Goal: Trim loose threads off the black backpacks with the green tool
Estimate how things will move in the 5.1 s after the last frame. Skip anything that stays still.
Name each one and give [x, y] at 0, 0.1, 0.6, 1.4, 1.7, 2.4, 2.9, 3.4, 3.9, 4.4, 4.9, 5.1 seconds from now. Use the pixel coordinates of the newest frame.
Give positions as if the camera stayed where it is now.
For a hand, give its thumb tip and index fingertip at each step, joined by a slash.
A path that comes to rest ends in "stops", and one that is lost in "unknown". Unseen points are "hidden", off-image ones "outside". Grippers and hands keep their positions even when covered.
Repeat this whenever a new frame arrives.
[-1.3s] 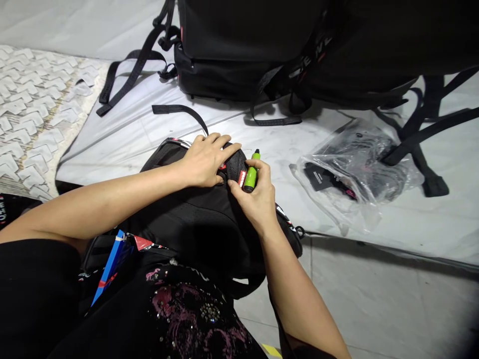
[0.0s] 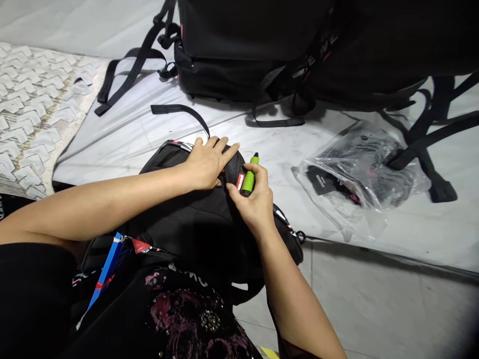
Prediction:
green thread trimming tool: [250, 177] [250, 177] [249, 177] [249, 176] [249, 176] [249, 177] [253, 176] [253, 176] [253, 176] [253, 175] [260, 176] [269, 177]
left hand: [221, 182]/[238, 144] [219, 183]/[238, 144] [220, 182]/[236, 146] [219, 182]/[235, 146] [220, 182]/[235, 146] [220, 182]/[235, 147] [221, 182]/[237, 147] [222, 181]/[237, 148] [223, 181]/[237, 148] [222, 181]/[237, 146] [213, 196]/[211, 185] [213, 200]/[212, 193]
right hand: [230, 186]/[243, 167] [230, 185]/[243, 168] [229, 186]/[242, 168] [230, 186]/[242, 167] [230, 186]/[242, 167] [229, 186]/[242, 167] [232, 185]/[246, 167] [232, 185]/[246, 166] [232, 185]/[246, 167] [232, 185]/[245, 167] [238, 185]/[254, 166] [243, 184]/[261, 166]

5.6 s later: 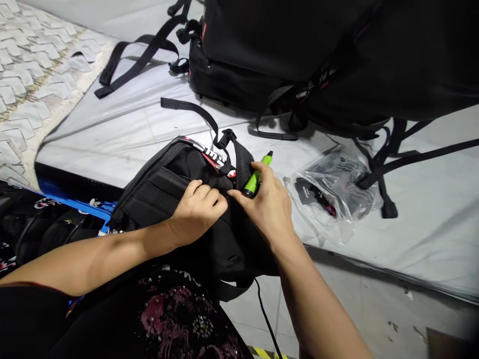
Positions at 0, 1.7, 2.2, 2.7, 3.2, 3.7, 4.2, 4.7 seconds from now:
green thread trimming tool: [257, 176] [251, 173] [243, 171] [245, 174] [263, 178] [236, 231] [215, 218] [213, 213]
left hand: [217, 200]/[220, 199] [218, 200]/[219, 197] [218, 199]/[220, 196] [217, 199]/[221, 194] [220, 189]/[213, 189] [207, 200]/[205, 201] [226, 189]/[253, 166] [222, 182]/[247, 164]
right hand: [232, 189]/[251, 165] [233, 190]/[241, 165] [232, 190]/[240, 164] [236, 188]/[238, 165] [240, 185]/[253, 166] [225, 224]/[222, 199] [214, 216]/[210, 196] [214, 213]/[211, 192]

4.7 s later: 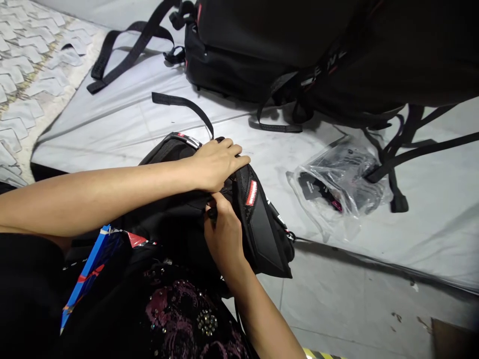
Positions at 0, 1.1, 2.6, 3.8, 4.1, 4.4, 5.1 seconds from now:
black backpack with red label: [204, 213] [206, 212] [197, 202] stops
green thread trimming tool: [212, 211] [234, 206] [237, 171] [234, 173] [234, 174] [234, 175] [255, 180]
left hand: [221, 180]/[247, 160] [228, 176]/[250, 156] [209, 182]/[212, 183] [210, 183]/[213, 183] stops
right hand: [212, 212]/[209, 190] [227, 200]/[228, 186] [228, 180]/[233, 175] [228, 180]/[231, 173] [229, 180]/[232, 173] [228, 179]/[232, 173] [251, 158]/[249, 179]

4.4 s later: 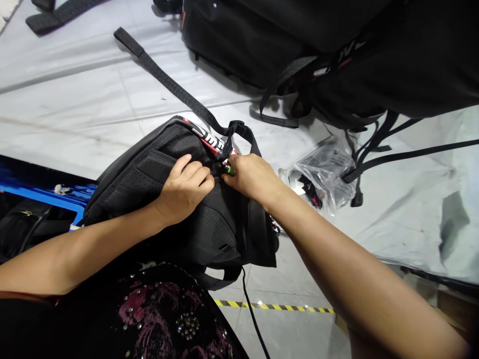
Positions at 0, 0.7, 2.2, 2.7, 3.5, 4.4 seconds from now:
black backpack with red label: [191, 199] [189, 201] [199, 212] stops
green thread trimming tool: [231, 170] [264, 185] [288, 207] [274, 196] [271, 195] [270, 194]
left hand: [208, 183]/[210, 179] [208, 185]/[212, 183] [225, 175]/[254, 133] [223, 175]/[245, 127] [223, 174]/[241, 127] [220, 176]/[240, 128]
right hand: [224, 175]/[228, 168] [267, 160]/[254, 180] [269, 205]/[287, 188] [261, 194]/[272, 178] [259, 194]/[271, 176] [257, 194]/[271, 177]

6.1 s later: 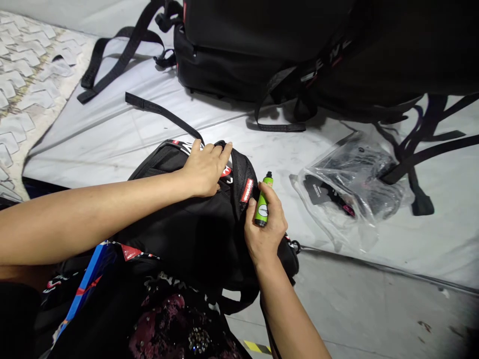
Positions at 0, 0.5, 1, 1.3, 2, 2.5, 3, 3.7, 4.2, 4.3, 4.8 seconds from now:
left hand: [219, 185]/[230, 143] [219, 185]/[231, 142] [218, 185]/[230, 143] [220, 185]/[229, 143] [221, 184]/[229, 142] [219, 181]/[235, 143] [219, 181]/[234, 144] [223, 172]/[240, 151] [216, 179]/[232, 158] [213, 180]/[235, 151] [219, 180]/[231, 156]

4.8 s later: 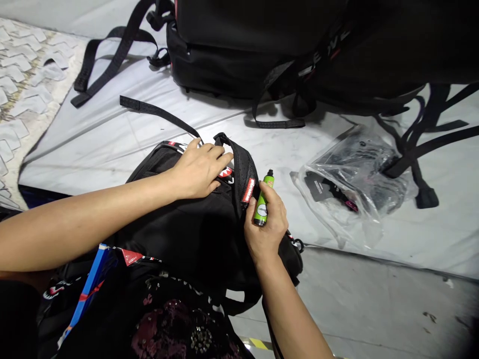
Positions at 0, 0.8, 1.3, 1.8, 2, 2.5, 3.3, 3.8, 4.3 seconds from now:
left hand: [218, 180]/[229, 155] [226, 150]/[225, 159] [205, 196]/[204, 189] [206, 201]/[206, 199] [202, 200]/[204, 201] [218, 188]/[249, 144] [219, 186]/[241, 147] stops
right hand: [254, 200]/[259, 182] [257, 201]/[260, 184] [256, 200]/[264, 183] [247, 201]/[262, 183] [246, 200]/[262, 182] [242, 201]/[256, 183] [240, 198]/[253, 183] stops

